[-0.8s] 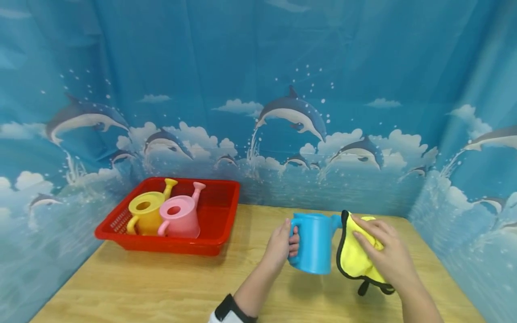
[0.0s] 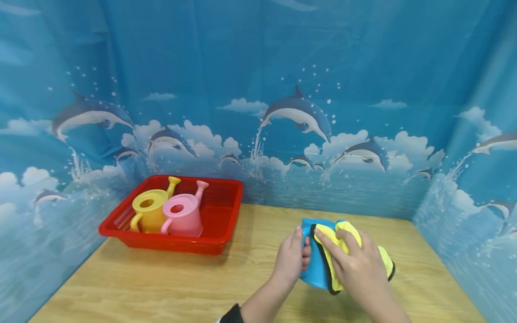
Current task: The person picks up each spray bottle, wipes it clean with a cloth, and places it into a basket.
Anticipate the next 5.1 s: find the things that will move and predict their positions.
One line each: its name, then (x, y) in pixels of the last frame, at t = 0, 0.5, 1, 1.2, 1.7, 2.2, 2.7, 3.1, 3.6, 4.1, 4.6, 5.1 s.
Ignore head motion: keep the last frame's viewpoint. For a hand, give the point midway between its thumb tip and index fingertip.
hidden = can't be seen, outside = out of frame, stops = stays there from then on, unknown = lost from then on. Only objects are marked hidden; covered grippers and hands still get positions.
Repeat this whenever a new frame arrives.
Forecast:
blue plastic watering can: (316, 254) (310, 236) (307, 230) (312, 234) (322, 258) (312, 239) (309, 235) (326, 258) (315, 245) (307, 231) (330, 261) (314, 241)
yellow cloth with black trim: (346, 253) (335, 258) (327, 262) (330, 259) (348, 251) (333, 258) (331, 263) (354, 251) (340, 255) (330, 262) (362, 250) (342, 256)
left hand: (304, 235) (295, 230) (283, 224) (289, 227) (306, 240) (289, 231) (283, 225) (303, 238) (293, 231) (276, 221) (303, 238) (285, 227)
right hand: (321, 241) (311, 252) (303, 265) (308, 261) (332, 246) (320, 257) (319, 268) (340, 251) (328, 257) (320, 269) (348, 249) (329, 256)

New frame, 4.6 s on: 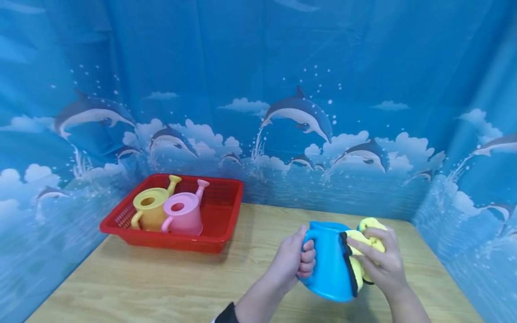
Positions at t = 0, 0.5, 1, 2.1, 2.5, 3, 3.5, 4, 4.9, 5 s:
blue plastic watering can: (330, 260) (314, 240) (307, 231) (303, 229) (305, 230) (330, 255) (314, 235) (307, 230) (320, 242) (317, 238)
yellow cloth with black trim: (361, 250) (342, 256) (335, 260) (332, 257) (333, 256) (362, 246) (344, 250) (338, 255) (354, 243) (351, 244)
left hand: (303, 237) (285, 227) (271, 219) (270, 219) (271, 219) (296, 235) (276, 224) (266, 218) (280, 228) (276, 226)
right hand: (348, 249) (328, 256) (326, 261) (319, 253) (323, 248) (352, 230) (337, 235) (333, 239) (347, 233) (345, 234)

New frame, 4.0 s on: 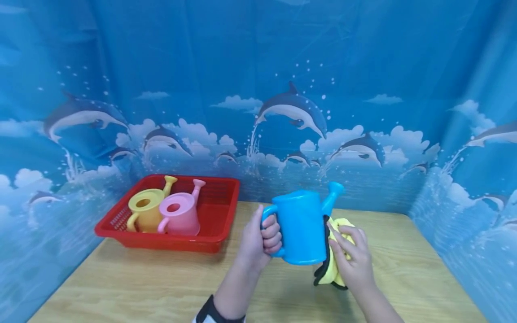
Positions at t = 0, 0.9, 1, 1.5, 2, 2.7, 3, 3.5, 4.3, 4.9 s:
blue plastic watering can: (302, 227) (316, 239) (313, 236) (320, 239) (328, 244) (315, 230) (332, 247) (316, 236) (302, 223) (289, 214)
yellow cloth with black trim: (334, 251) (350, 238) (347, 240) (355, 234) (368, 232) (353, 241) (381, 231) (373, 237) stops
left hand: (261, 217) (275, 227) (271, 224) (276, 227) (281, 230) (267, 223) (281, 232) (271, 225) (283, 232) (283, 234)
right hand: (329, 236) (343, 229) (341, 231) (346, 225) (358, 221) (347, 228) (376, 220) (374, 216) stops

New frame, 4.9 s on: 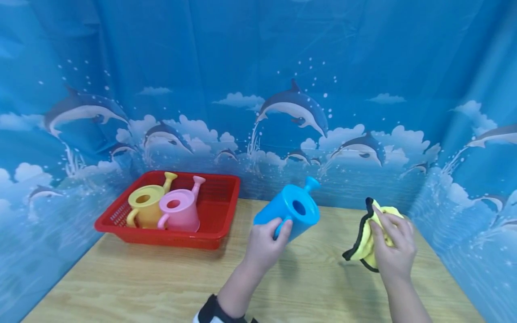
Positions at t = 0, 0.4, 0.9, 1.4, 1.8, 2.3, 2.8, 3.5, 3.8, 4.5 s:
blue plastic watering can: (289, 212) (284, 209) (288, 219) (303, 237) (297, 234) (287, 233) (319, 289) (289, 238) (293, 241) (310, 280)
yellow cloth with black trim: (372, 235) (368, 235) (363, 237) (350, 244) (345, 256) (338, 249) (323, 240) (342, 259) (345, 260) (312, 246)
left hand: (283, 231) (283, 235) (290, 247) (308, 268) (309, 270) (312, 274) (318, 283) (301, 269) (302, 274) (303, 279)
right hand: (372, 216) (367, 217) (361, 220) (331, 234) (313, 253) (304, 247) (290, 243) (309, 251) (313, 253) (284, 233)

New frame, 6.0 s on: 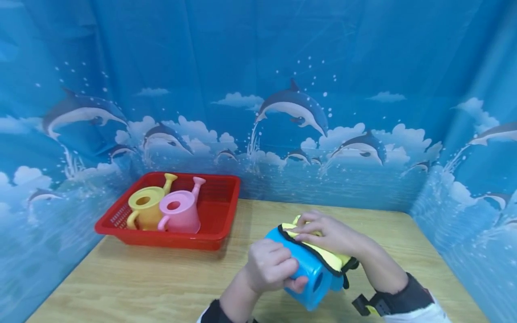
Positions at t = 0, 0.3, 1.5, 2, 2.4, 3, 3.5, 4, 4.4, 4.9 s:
blue plastic watering can: (305, 267) (297, 260) (298, 264) (292, 258) (295, 260) (296, 263) (284, 255) (287, 257) (298, 264) (284, 254)
yellow cloth with black trim: (322, 249) (336, 256) (314, 238) (341, 257) (335, 256) (314, 236) (334, 254) (337, 257) (319, 242) (333, 260)
left hand: (295, 275) (291, 276) (287, 281) (282, 277) (286, 279) (280, 280) (265, 267) (268, 271) (282, 284) (267, 265)
right hand: (295, 240) (307, 244) (288, 227) (311, 242) (305, 236) (290, 225) (305, 238) (305, 240) (292, 234) (304, 247)

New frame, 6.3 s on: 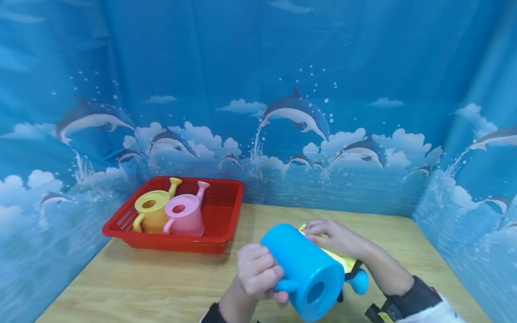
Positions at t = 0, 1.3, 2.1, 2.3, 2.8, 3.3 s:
blue plastic watering can: (303, 270) (263, 233) (236, 210) (229, 205) (210, 199) (213, 203)
yellow cloth with black trim: (338, 257) (354, 255) (355, 258) (360, 259) (370, 258) (375, 257)
left hand: (282, 286) (240, 234) (203, 206) (196, 204) (185, 199) (192, 199)
right hand: (300, 240) (336, 230) (339, 234) (344, 234) (355, 232) (359, 232)

